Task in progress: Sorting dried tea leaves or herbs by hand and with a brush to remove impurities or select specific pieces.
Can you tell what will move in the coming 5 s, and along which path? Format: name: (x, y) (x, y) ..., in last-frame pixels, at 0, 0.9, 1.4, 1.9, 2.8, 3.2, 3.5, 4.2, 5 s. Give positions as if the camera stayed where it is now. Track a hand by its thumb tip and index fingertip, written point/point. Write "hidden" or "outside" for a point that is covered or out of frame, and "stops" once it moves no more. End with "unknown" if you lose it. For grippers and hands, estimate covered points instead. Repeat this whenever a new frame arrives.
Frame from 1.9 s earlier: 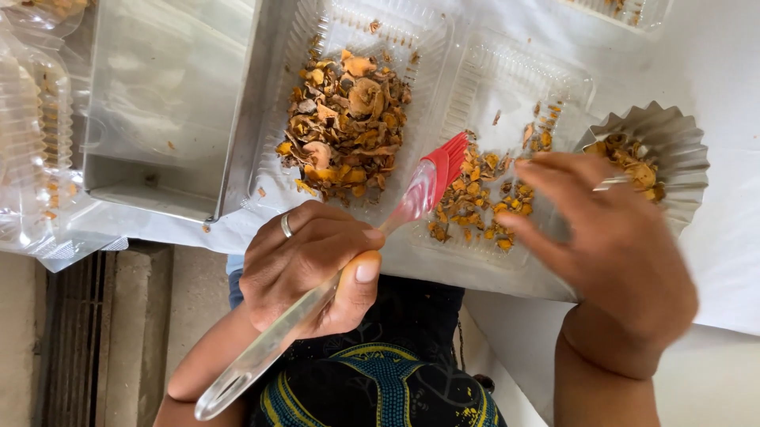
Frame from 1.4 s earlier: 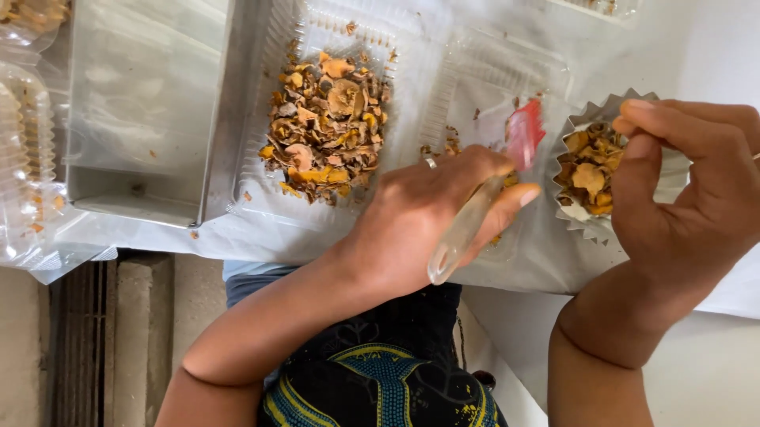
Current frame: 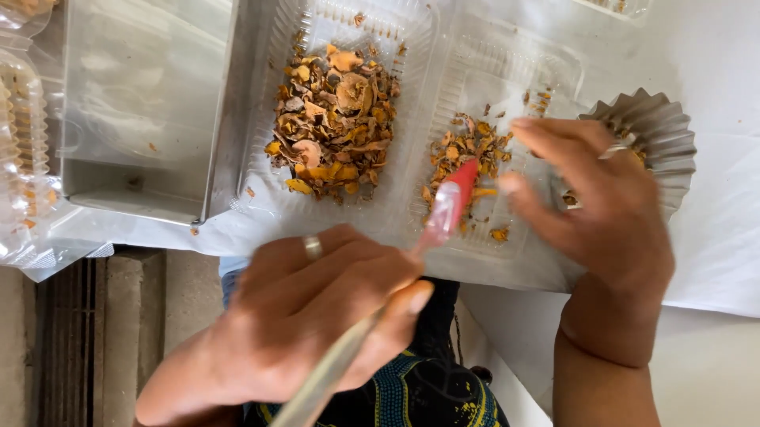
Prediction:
red silicone brush with clear handle: (389, 294) (326, 256) (328, 253) (340, 257) (351, 264) (344, 260) (476, 215) (451, 294) (294, 283)
pinch of dried orange herb pieces: (477, 152) (477, 152) (473, 183) (486, 172) (609, 155) hidden hidden hidden hidden
pinch of dried orange herb pieces: hidden hidden hidden hidden hidden hidden hidden (465, 184) (448, 187)
left hand: (425, 296)/(404, 284) (346, 257)/(338, 244) (350, 253)/(338, 242) (358, 261)/(350, 245) (373, 264)/(367, 249) (367, 251)/(358, 240) (497, 213)/(484, 211) (483, 277)/(465, 289) (311, 288)/(299, 275)
right hand: (505, 175)/(522, 127) (477, 187)/(452, 148) (459, 211)/(468, 151) (479, 186)/(480, 160) (631, 183)/(635, 139) (644, 156)/(668, 121) (625, 142)/(640, 112) (624, 134)/(635, 105) (437, 204)/(442, 157)

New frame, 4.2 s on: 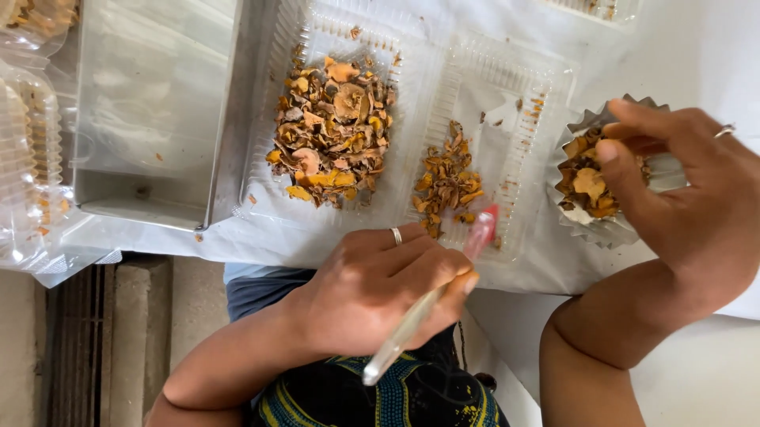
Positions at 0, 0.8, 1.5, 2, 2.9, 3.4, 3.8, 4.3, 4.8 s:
red silicone brush with clear handle: (439, 291) (284, 278) (298, 271) (366, 282) (390, 264) (433, 299) (423, 288) (431, 276) (327, 253)
pinch of dried orange herb pieces: (451, 184) (436, 187) (442, 177) (546, 166) (651, 150) (621, 160) hidden hidden hidden
left hand: (470, 274)/(454, 286) (299, 282)/(288, 271) (313, 271)/(308, 267) (376, 287)/(375, 268) (417, 260)/(407, 255) (460, 293)/(453, 283) (462, 286)/(443, 280) (459, 262)/(443, 268) (373, 234)/(367, 236)
right hand: (611, 135)/(620, 106) (430, 206)/(434, 160) (450, 191)/(446, 172) (543, 181)/(537, 146) (644, 162)/(664, 135) (625, 165)/(648, 160) (632, 154)/(643, 141) (626, 149)/(637, 137) (496, 204)/(518, 152)

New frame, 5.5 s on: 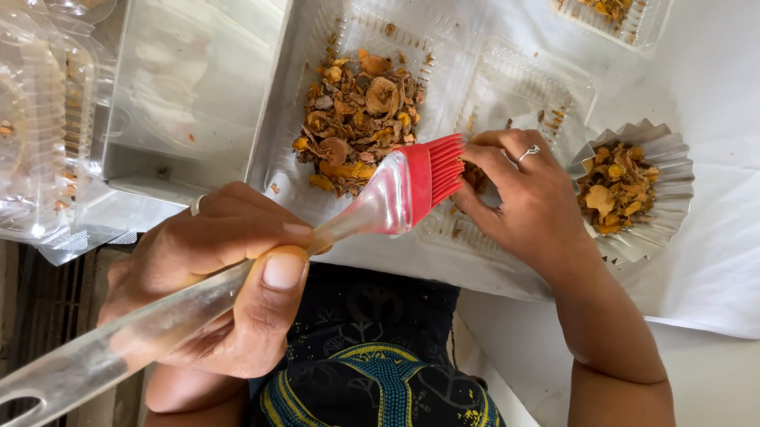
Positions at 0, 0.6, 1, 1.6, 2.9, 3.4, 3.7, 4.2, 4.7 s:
red silicone brush with clear handle: (285, 255) (296, 245) (304, 240) (374, 244) (474, 226) (522, 219) (518, 242) (474, 289) (418, 288)
pinch of dried orange herb pieces: (473, 176) (481, 185) (475, 177) (558, 163) (651, 177) hidden hidden hidden hidden
left hand: (288, 253)/(292, 242) (304, 245)/(322, 232) (312, 238)/(318, 234) (384, 246)/(386, 240) (519, 228)/(492, 205) (557, 219)/(536, 207) (567, 245)/(539, 227) (505, 270)/(484, 278) (482, 289)/(457, 271)
right hand: (451, 179)/(460, 150) (466, 212)/(476, 144) (481, 189)/(475, 168) (573, 172)/(573, 147) (643, 183)/(657, 181) (656, 173)/(661, 174) (656, 165)/(666, 164) (650, 156)/(669, 147) (650, 152)/(671, 133)

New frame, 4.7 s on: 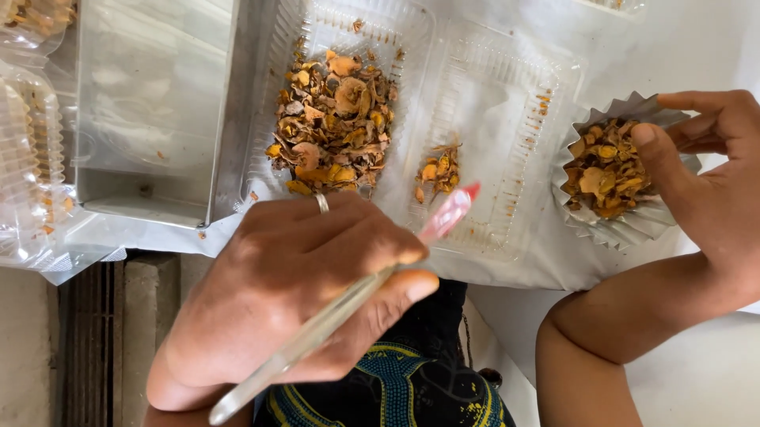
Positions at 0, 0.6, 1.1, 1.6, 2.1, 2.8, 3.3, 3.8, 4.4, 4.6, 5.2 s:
red silicone brush with clear handle: (368, 285) (375, 241) (210, 266) (210, 250) (219, 248) (233, 257) (335, 254) (352, 261) (396, 222) (370, 217) (275, 241)
pinch of dried orange herb pieces: (441, 172) (441, 172) (441, 172) (426, 169) (430, 171) (441, 173) (543, 140) (697, 165) (643, 178) hidden hidden
left hand: (433, 282)/(409, 265) (416, 239)/(404, 234) (213, 278)/(216, 252) (221, 246)/(223, 225) (230, 252)/(227, 232) (251, 256)/(273, 236) (336, 268)/(344, 250) (388, 261)/(387, 253) (423, 219)/(411, 222) (406, 204)/(356, 248) (298, 241)/(308, 209)
right hand: (640, 124)/(663, 102) (653, 115)/(669, 106) (417, 205)/(450, 111) (435, 166)/(440, 157) (440, 200)/(430, 162) (458, 178)/(457, 164) (553, 150)/(552, 127) (702, 171)/(720, 155) (678, 187)/(653, 161) (671, 169)/(669, 154) (439, 203)/(451, 137)

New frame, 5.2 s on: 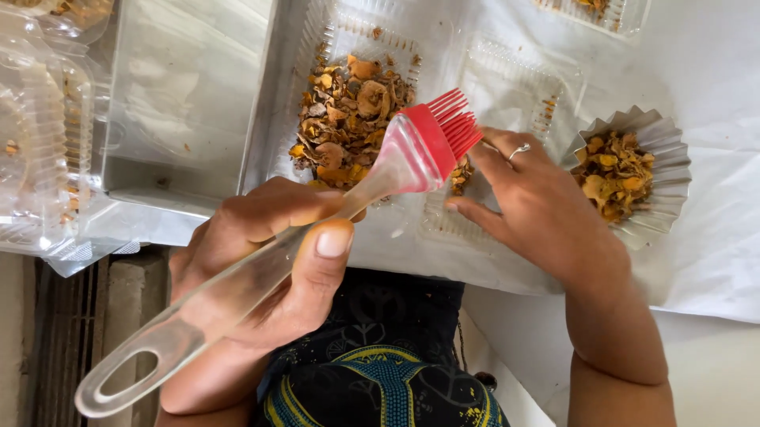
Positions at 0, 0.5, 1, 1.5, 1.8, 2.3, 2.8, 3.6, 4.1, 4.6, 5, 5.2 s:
red silicone brush with clear handle: (311, 231) (297, 226) (350, 250) (347, 231) (337, 233) (241, 223) (333, 168) (354, 166) (348, 169) (273, 254) (276, 257) (257, 274)
pinch of dried orange herb pieces: (461, 176) (444, 177) (539, 165) (612, 167) (609, 164) hidden hidden hidden hidden hidden hidden hidden
dried orange root slice: hidden hidden hidden hidden hidden hidden hidden hidden hidden (390, 122) (390, 105) (390, 115)
left hand: (336, 231)/(340, 203) (330, 215)/(337, 197) (362, 261)/(361, 244) (366, 228)/(365, 215) (363, 223)/(362, 210) (266, 224)/(243, 202) (365, 210)/(347, 152) (339, 241)/(375, 190) (352, 227)/(377, 201) (308, 300)/(293, 239) (320, 255)/(299, 221) (273, 303)/(280, 258)
right hand: (449, 205)/(462, 142) (453, 192)/(447, 182) (539, 166)/(548, 152) (615, 167)/(624, 162) (621, 168)/(630, 160) (569, 197)/(598, 189) (589, 218)/(590, 213) (609, 225)/(620, 203) (511, 222)/(520, 206) (368, 149)/(393, 118) (398, 105)/(391, 109) (400, 125)/(393, 118)

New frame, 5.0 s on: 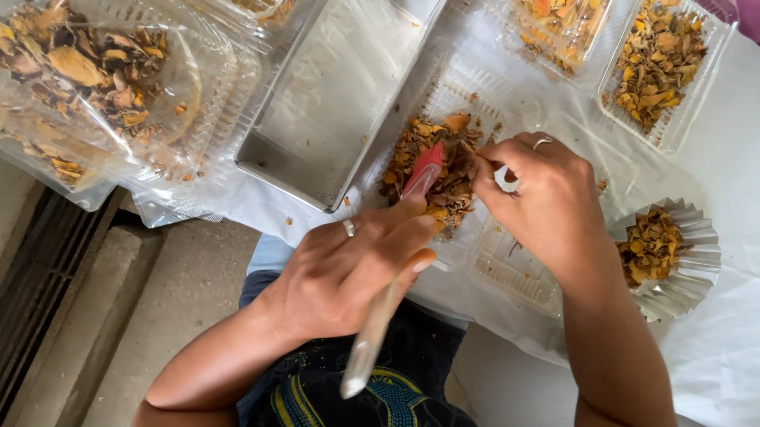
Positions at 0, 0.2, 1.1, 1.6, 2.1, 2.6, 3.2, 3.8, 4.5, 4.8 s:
red silicone brush with clear handle: (394, 255) (383, 265) (364, 245) (380, 250) (412, 243) (374, 238) (375, 243) (391, 260) (350, 244) (339, 245)
dried orange root slice: (477, 155) (480, 164) (544, 211) (544, 211) (544, 211) hidden hidden hidden hidden hidden
dried yellow root slice: hidden hidden (485, 155) (489, 157) (535, 156) hidden hidden (553, 260) (553, 260) hidden
dried orange root slice: hidden hidden hidden hidden hidden hidden (450, 193) (509, 176) (540, 217) hidden
left hand: (428, 263)/(428, 231) (395, 292)/(402, 257) (379, 256)/(371, 232) (392, 277)/(386, 238) (424, 258)/(421, 249) (378, 272)/(372, 248) (380, 276)/(376, 254) (387, 280)/(391, 262) (355, 261)/(350, 246) (346, 270)/(338, 248)
right hand: (489, 158)/(483, 160) (493, 174)/(487, 168) (561, 197)/(565, 188) (504, 165)/(497, 154) (532, 162)/(532, 162) (459, 192)/(466, 163) (449, 210)/(455, 181) (514, 169)/(502, 168) (549, 222)/(568, 221) (430, 227)/(429, 179)

